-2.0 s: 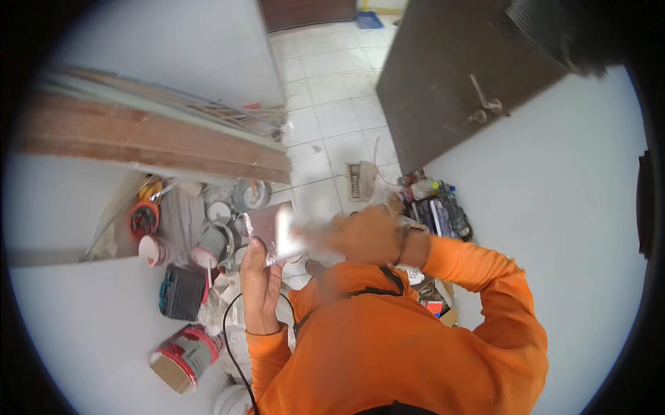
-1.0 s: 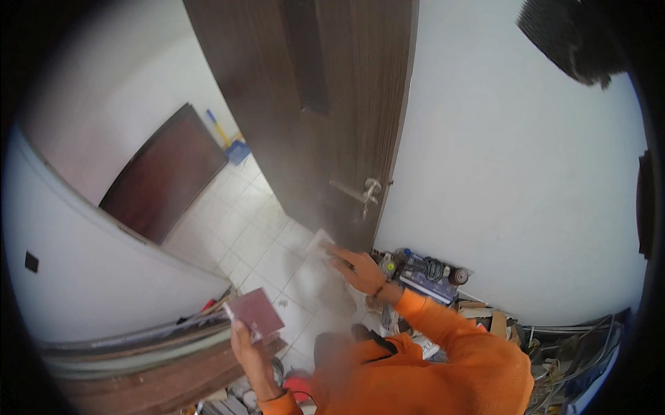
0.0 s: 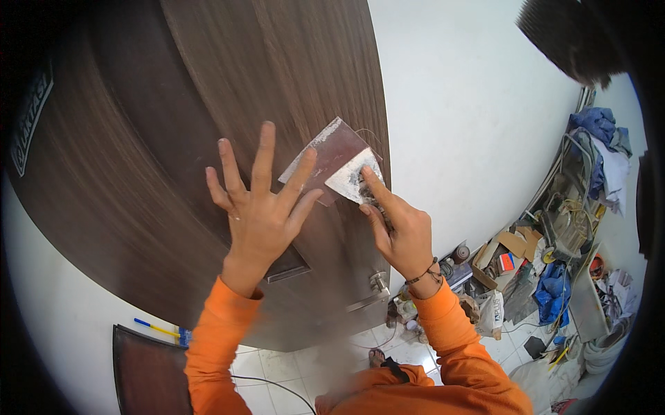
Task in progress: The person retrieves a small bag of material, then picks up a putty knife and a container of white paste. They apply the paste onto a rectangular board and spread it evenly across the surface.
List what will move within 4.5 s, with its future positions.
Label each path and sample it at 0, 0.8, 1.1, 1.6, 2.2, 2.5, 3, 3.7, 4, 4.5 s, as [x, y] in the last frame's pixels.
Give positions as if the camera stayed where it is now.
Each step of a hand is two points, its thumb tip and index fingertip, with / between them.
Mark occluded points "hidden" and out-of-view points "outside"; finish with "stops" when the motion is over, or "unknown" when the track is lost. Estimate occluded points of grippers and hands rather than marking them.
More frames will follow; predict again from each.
reddish-brown rectangular board: [327, 156] [336, 146] [337, 144] [337, 153] [333, 150] [332, 153] [368, 240] [452, 97] [420, 66] [413, 62]
metal putty knife: [362, 183] [349, 181] [353, 183] [390, 177] [402, 167] [455, 203] [493, 251] [479, 162] [438, 84] [422, 81]
left hand: [309, 188]/[308, 155] [308, 194]/[311, 148] [306, 194]/[315, 145] [306, 193]/[320, 145] [305, 190]/[313, 141] [303, 186]/[296, 133] [329, 237]/[340, 242] [438, 102]/[436, 94] [410, 73]/[402, 61] [407, 101]/[398, 64]
right hand: [365, 209]/[367, 167] [357, 208]/[366, 170] [364, 209]/[376, 171] [374, 202]/[386, 164] [381, 198]/[392, 158] [440, 220]/[458, 196] [482, 261]/[497, 246] [470, 179]/[482, 159] [437, 104]/[444, 78] [427, 101]/[431, 70]

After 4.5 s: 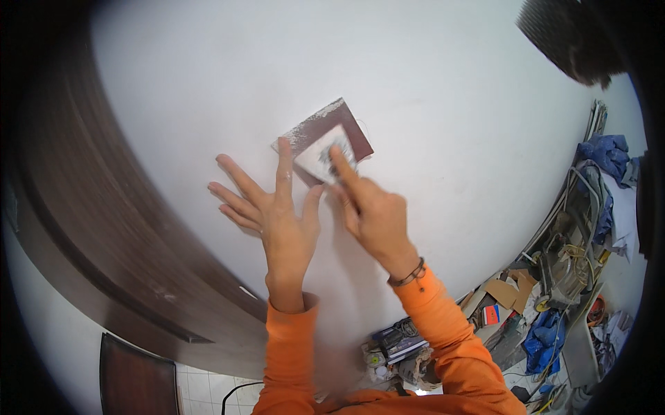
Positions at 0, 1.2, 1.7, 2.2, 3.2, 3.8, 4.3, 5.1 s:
reddish-brown rectangular board: [320, 133] [320, 150] [328, 136] [331, 141] [330, 141] [326, 137] [315, 145] [324, 137]
metal putty knife: [331, 161] [345, 139] [344, 168] [342, 191] [360, 173] [340, 150] [339, 145] [339, 163]
left hand: [313, 190]/[289, 145] [311, 197]/[294, 143] [311, 188]/[293, 144] [314, 181]/[290, 146] [308, 188]/[295, 143] [308, 195]/[292, 141] [295, 187]/[289, 144] [312, 187]/[288, 145]
right hand: [343, 187]/[342, 145] [343, 181]/[352, 138] [342, 189]/[355, 148] [334, 199]/[351, 160] [369, 203]/[374, 156] [339, 187]/[350, 140] [335, 186]/[352, 140] [337, 194]/[353, 150]

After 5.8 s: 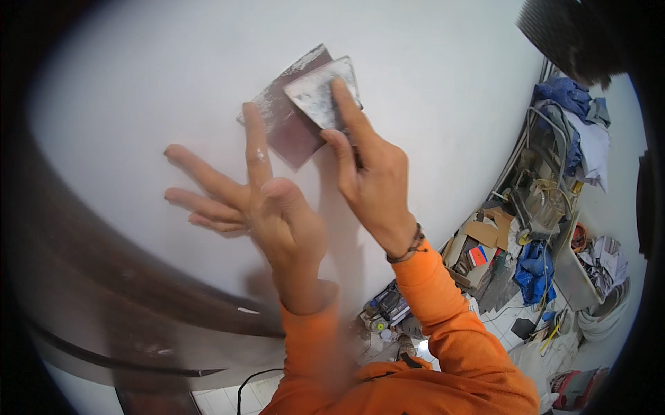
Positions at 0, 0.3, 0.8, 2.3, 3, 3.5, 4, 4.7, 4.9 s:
reddish-brown rectangular board: [291, 109] [301, 100] [303, 101] [302, 101] [313, 102] [310, 104] [307, 106] [295, 110] [298, 111]
metal putty knife: [329, 100] [309, 118] [315, 112] [329, 124] [321, 163] [311, 122] [311, 101] [452, 278] [458, 294]
left hand: [289, 190]/[246, 119] [290, 194]/[244, 118] [305, 204]/[247, 114] [287, 202]/[238, 120] [279, 195]/[241, 115] unknown
right hand: [321, 154]/[334, 95] [322, 173]/[328, 118] [314, 170]/[326, 114] [327, 163]/[337, 107] [323, 180]/[328, 128] [317, 164]/[327, 111] [327, 171]/[330, 116] [476, 278]/[435, 291] [481, 289]/[435, 304]

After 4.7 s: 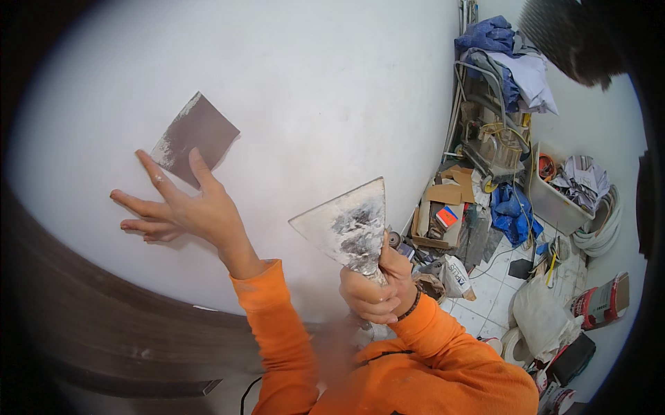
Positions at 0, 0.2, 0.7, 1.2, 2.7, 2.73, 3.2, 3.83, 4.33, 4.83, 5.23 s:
reddish-brown rectangular board: [195, 138] [199, 138] [198, 173] [285, 297] [242, 270] [241, 265] [259, 264] [278, 276] [288, 281] [317, 294] [319, 290]
metal putty knife: [351, 230] [363, 244] [397, 292] [346, 331] [294, 260] [289, 260] [295, 253] [324, 230] [330, 276] [373, 243] [378, 249]
left hand: [196, 151]/[155, 147] [197, 151]/[155, 147] [194, 192]/[168, 204] [257, 334]/[220, 307] [216, 292]/[247, 245] [210, 291]/[245, 243] [220, 280]/[251, 243] [232, 283]/[270, 248] [259, 280]/[285, 256] [288, 286]/[317, 275] [295, 283]/[320, 273]
right hand: [385, 226]/[332, 245] [394, 235]/[335, 257] [424, 295]/[341, 270] [368, 357]/[325, 301] [306, 294]/[296, 253] [303, 289]/[290, 251] [317, 288]/[289, 258] [338, 260]/[316, 225] [364, 295]/[328, 273] [397, 260]/[369, 235] [398, 272]/[372, 247]

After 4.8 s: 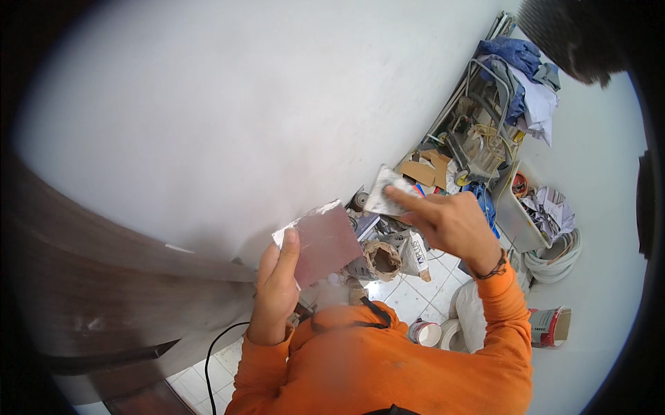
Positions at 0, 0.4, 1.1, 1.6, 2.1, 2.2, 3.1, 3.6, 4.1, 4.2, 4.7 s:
reddish-brown rectangular board: [320, 243] [321, 238] [317, 230] [324, 238] [318, 239] [317, 245] [310, 238] [296, 239] [296, 243] [294, 246] [294, 258]
metal putty knife: [391, 196] [397, 204] [372, 227] [384, 195] [361, 251] [362, 220] [337, 244] [343, 233] [330, 243] [321, 251] [352, 213]
left hand: [289, 227]/[320, 220] [296, 224]/[322, 217] [295, 224]/[318, 217] [290, 231]/[316, 220] [292, 238]/[317, 226] [292, 245]/[319, 231] [276, 246]/[297, 236] [274, 240]/[286, 229] [271, 235]/[288, 216] [270, 237]/[292, 214] [252, 248]/[290, 224]
right hand: [410, 221]/[391, 187] [410, 234]/[395, 200] [391, 253]/[375, 220] [397, 224]/[383, 191] [388, 277]/[364, 251] [388, 245]/[366, 214] [368, 263]/[341, 238] [372, 257]/[347, 233] [364, 257]/[326, 237] [350, 264]/[315, 250] [362, 244]/[346, 213]

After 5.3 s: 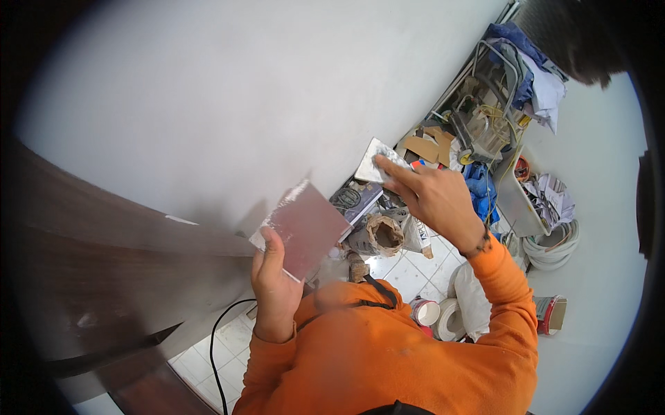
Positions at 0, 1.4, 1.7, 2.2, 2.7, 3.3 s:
reddish-brown rectangular board: [303, 229] [310, 214] [318, 216] [352, 212] [309, 285] outside
metal putty knife: [381, 166] [334, 210] [338, 207] [356, 236] [342, 294] [235, 397]
left hand: [264, 226]/[291, 202] [278, 211]/[312, 192] [275, 216]/[311, 188] [300, 242]/[338, 202] [270, 324]/[303, 273] outside/[205, 407]
right hand: [384, 204]/[368, 171] [369, 228]/[346, 202] [361, 245]/[342, 214] [400, 242]/[376, 227] [387, 294]/[356, 298] [279, 399]/[239, 408]

